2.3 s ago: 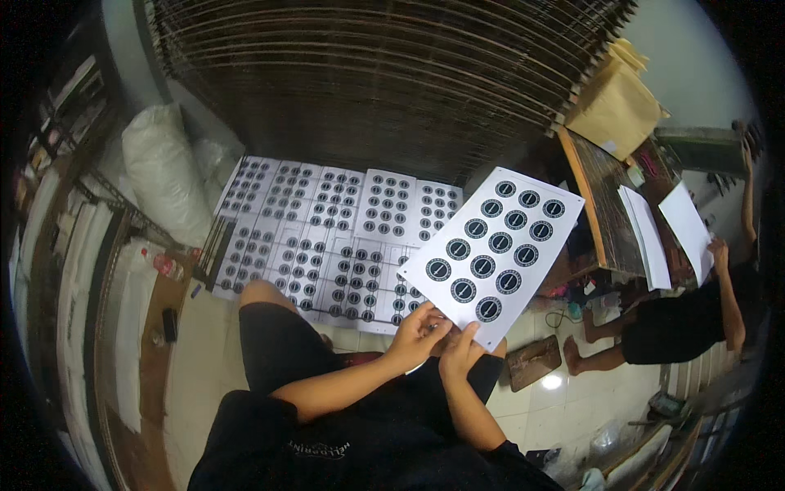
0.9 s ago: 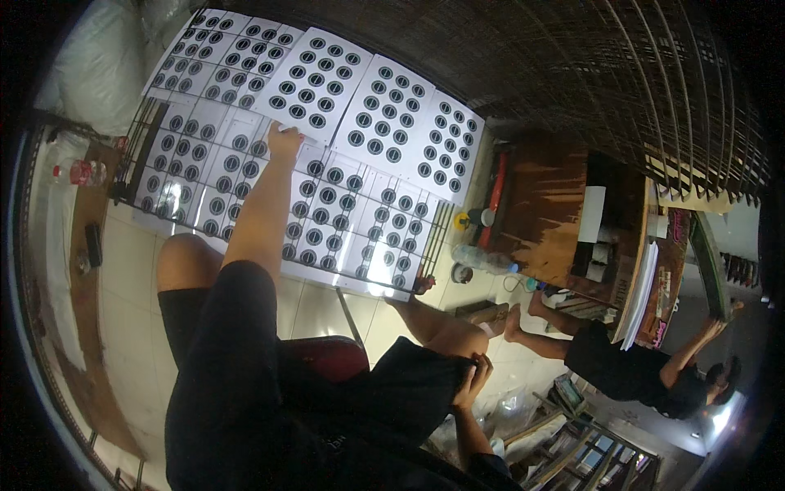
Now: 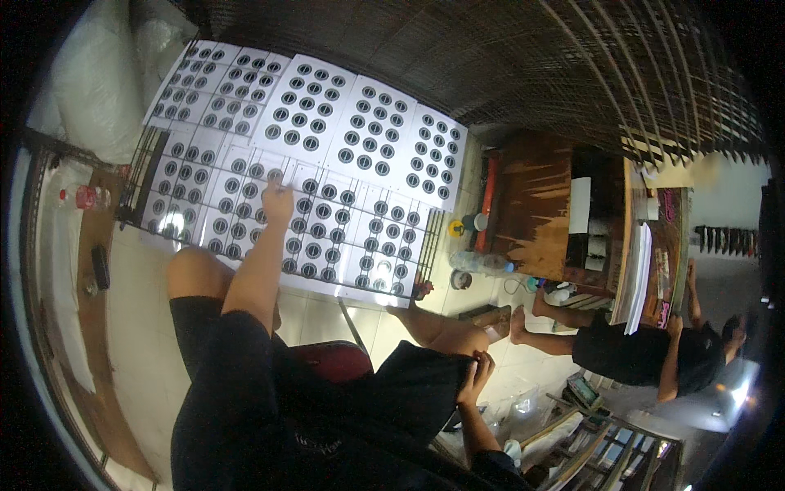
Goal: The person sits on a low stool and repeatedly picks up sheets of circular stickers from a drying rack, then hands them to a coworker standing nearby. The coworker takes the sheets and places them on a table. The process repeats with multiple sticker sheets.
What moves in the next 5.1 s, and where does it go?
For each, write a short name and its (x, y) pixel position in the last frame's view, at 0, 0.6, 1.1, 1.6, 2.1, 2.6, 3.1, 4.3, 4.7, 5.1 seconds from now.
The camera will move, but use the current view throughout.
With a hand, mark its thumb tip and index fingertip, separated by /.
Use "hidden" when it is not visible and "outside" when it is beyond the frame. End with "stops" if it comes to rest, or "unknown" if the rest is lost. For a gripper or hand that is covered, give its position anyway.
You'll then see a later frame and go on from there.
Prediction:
white sheet of round black stickers: hidden hidden hidden hidden hidden hidden (631, 281) (589, 295) (268, 141) (219, 92)
left hand: (291, 186)/(280, 179) (354, 292)/(362, 257) (342, 353)/(346, 321) (345, 356)/(349, 320) (344, 354)/(349, 320) (341, 351)/(342, 314) (335, 347)/(333, 309) (476, 360)/(482, 335) (199, 232)/(195, 218) (191, 144)/(186, 139)
right hand: (475, 364)/(477, 354) (460, 358)/(467, 350) (458, 357)/(467, 350) unknown

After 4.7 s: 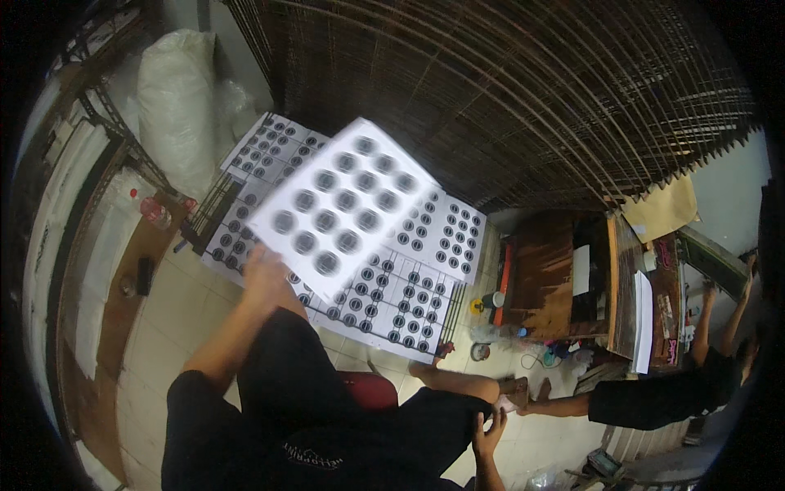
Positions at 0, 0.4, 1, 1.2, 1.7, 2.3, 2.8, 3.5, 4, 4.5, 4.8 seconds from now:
white sheet of round black stickers: (346, 203) (293, 164) (305, 165) stops
left hand: (279, 257)/(277, 247) (263, 200)/(258, 195) (282, 193)/(276, 189) (282, 194)/(274, 189) (285, 197)/(278, 194) (260, 233)/(258, 220) (229, 339)/(222, 327) (242, 307)/(230, 294) (259, 299)/(245, 285) (266, 299)/(250, 284) (259, 303)/(244, 288)
right hand: (476, 414)/(491, 405) (488, 418)/(498, 414) (492, 418)/(503, 415) (492, 416)/(504, 414) (488, 423)/(501, 414) (481, 417)/(494, 411) (470, 412)/(484, 405) (628, 379)/(617, 373) (649, 365)/(638, 349) (639, 343)/(637, 334) (625, 339)/(626, 333)

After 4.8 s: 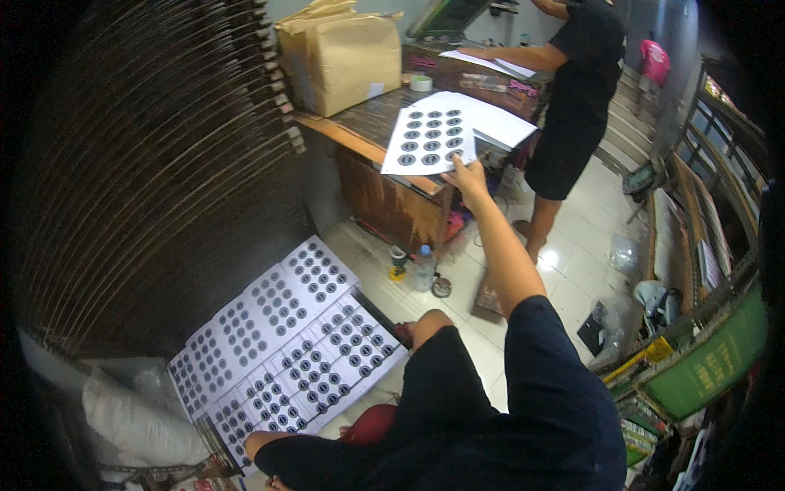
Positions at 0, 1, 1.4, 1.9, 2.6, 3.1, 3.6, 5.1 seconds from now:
white sheet of round black stickers: (430, 137) (264, 301) (181, 419) (178, 401) (184, 388) stops
left hand: (277, 459)/(266, 462) (313, 389)/(300, 380) (227, 449)/(223, 446) (200, 419)/(196, 419) (207, 409)/(205, 411) (210, 413)/(207, 419) (270, 454)/(264, 455) (325, 423)/(311, 411)
right hand: (453, 155)/(452, 150) (352, 394)/(343, 365) (443, 340)/(446, 315) (467, 323)/(476, 309) (467, 317)/(476, 303) (460, 314)/(468, 303) (457, 325)/(462, 313) (526, 139)/(516, 150)

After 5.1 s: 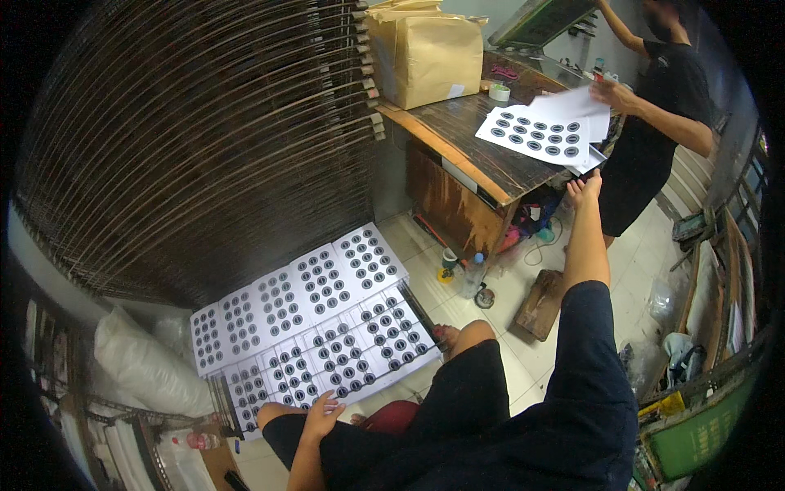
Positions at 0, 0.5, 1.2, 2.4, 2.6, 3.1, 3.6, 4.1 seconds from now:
white sheet of round black stickers: (536, 134) (528, 137) (506, 171) (392, 326) (392, 328) stops
left hand: (344, 407)/(334, 392) (347, 409)/(336, 395) (320, 440)/(305, 428) (311, 436)/(301, 430) stops
right hand: (596, 168)/(585, 177) (593, 147)/(571, 155) (550, 217)/(550, 207) (414, 347)/(421, 338) (413, 349)/(421, 339) (419, 354)/(425, 344) stops

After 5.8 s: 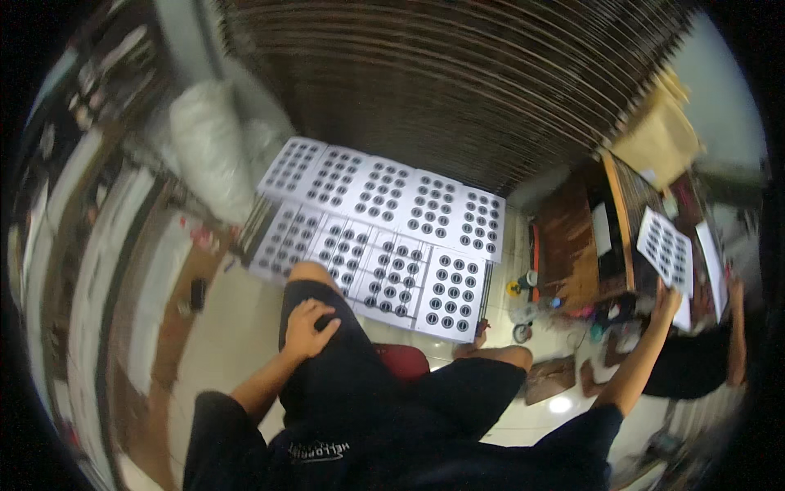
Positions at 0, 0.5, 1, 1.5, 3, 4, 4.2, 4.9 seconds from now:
white sheet of round black stickers: (666, 250) (582, 247) (439, 251) (387, 268) (394, 276) stops
left hand: (336, 322)/(330, 313) (405, 336)/(397, 303) (407, 300)/(405, 292) (375, 297)/(371, 289) (378, 299)/(368, 298) (402, 352)/(405, 328) (401, 349)/(402, 326) (395, 345)/(393, 324)
right hand: (672, 279)/(671, 270) (577, 320)/(601, 303) (430, 322)/(445, 305) (510, 367)/(518, 361) (514, 365)/(519, 362) (510, 362)/(515, 361) (547, 345)/(551, 345) (694, 323)/(675, 314)

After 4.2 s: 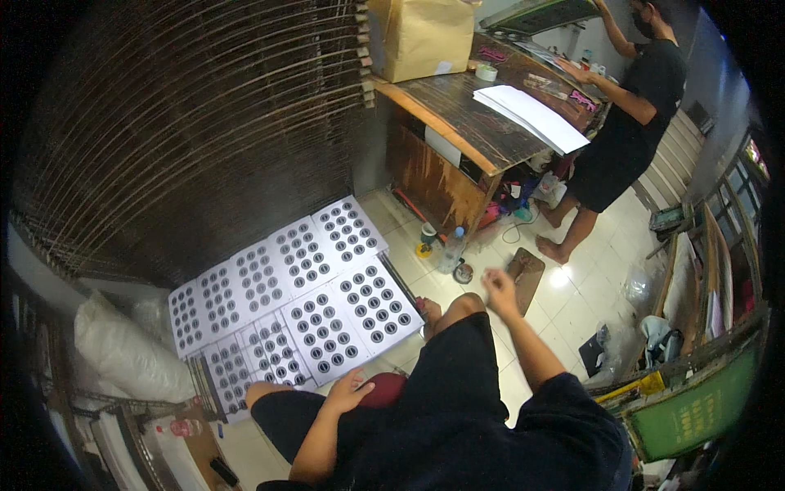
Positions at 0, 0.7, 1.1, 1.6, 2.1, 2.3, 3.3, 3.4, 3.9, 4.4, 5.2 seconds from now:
white sheet of round black stickers: hidden (545, 104) (508, 126) (365, 243) (252, 322) (251, 336) (272, 357) stops
left hand: (373, 386)/(360, 368) (368, 387)/(354, 372) (370, 385)/(356, 368) (371, 323)/(355, 310) (261, 360)/(254, 355) (253, 364)/(248, 364) (277, 384)/(270, 380) (276, 384)/(269, 382) (274, 383)/(270, 385) (279, 379)/(275, 388) (392, 393)/(380, 372)
right hand: (482, 279)/(486, 275) (593, 142)/(570, 152) (543, 148)/(540, 144) (404, 311)/(415, 292) (437, 314)/(436, 303) (456, 309)/(455, 304) (457, 305)/(456, 305) (455, 305)/(455, 304) (456, 306)/(457, 305) (452, 306)/(453, 305) (446, 312)/(449, 307)

